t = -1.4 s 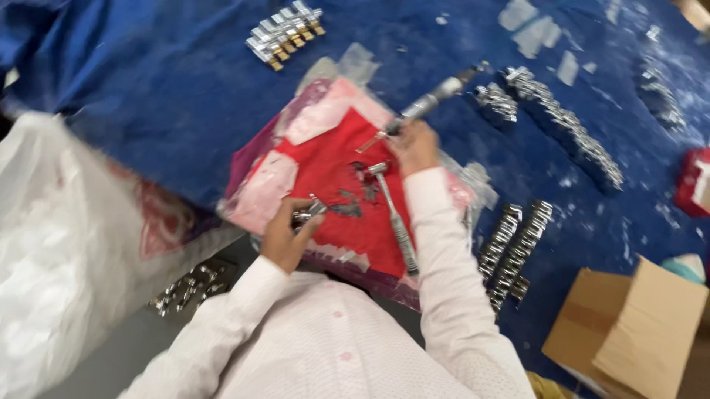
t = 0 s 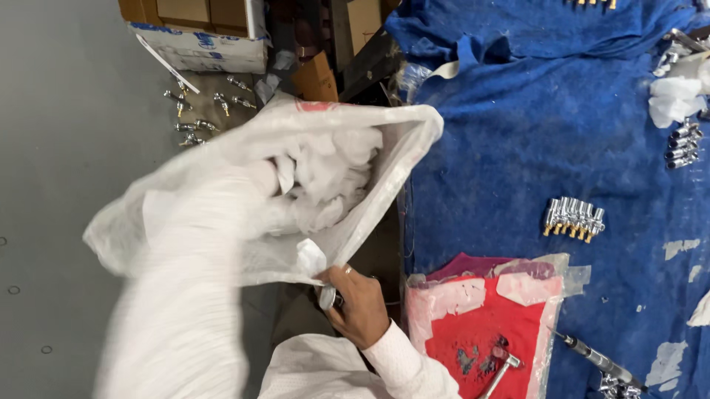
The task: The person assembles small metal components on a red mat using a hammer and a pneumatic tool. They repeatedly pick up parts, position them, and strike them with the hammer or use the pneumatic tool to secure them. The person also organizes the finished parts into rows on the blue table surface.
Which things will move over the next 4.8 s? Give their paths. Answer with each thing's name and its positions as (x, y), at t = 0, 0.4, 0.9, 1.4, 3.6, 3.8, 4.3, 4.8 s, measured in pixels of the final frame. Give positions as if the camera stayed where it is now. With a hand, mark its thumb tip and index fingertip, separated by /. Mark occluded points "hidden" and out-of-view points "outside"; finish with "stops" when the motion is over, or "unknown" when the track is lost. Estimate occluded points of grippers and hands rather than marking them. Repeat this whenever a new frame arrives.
large white plastic bag: (277, 188) (291, 196) (301, 171) (350, 181) stops
chrome tap handle: (330, 297) (333, 276) (436, 324) outside outside outside outside outside
chrome valve body with brass stem: (551, 216) (551, 216) (551, 216) (551, 216) (553, 227) (552, 230) (491, 395) (463, 374)
left hand: (299, 210)/(325, 193) (316, 205)/(329, 198) (257, 147)/(277, 142) outside (569, 258)/(584, 247) (568, 255)/(577, 248) outside outside/(494, 396)
right hand: (326, 296)/(323, 282) (328, 276)/(318, 247) (437, 321)/(440, 293) outside outside outside outside outside

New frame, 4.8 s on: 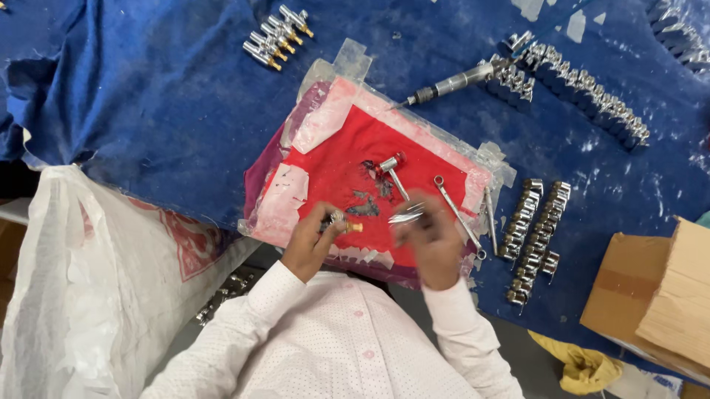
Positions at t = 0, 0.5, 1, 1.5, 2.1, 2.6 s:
silver pneumatic screwdriver: (450, 84) (450, 84) (450, 84) (450, 84) (450, 84) (476, 94)
chrome tap handle: (408, 215) (380, 217) (412, 217) (363, 226) (303, 214) (323, 221)
chrome valve body with brass stem: (338, 224) (354, 228) (313, 204) (348, 213) (293, 217) (328, 226)
left hand: (343, 220)/(339, 217) (353, 233)/(353, 217) (301, 195)/(324, 203) (333, 197)/(362, 213) (317, 227)/(315, 217) (324, 211)/(345, 221)
right hand: (394, 228)/(400, 199) (375, 227)/(370, 210) (412, 221)/(424, 191) (353, 241)/(370, 202) (422, 177)/(428, 153) (473, 93)/(462, 97)

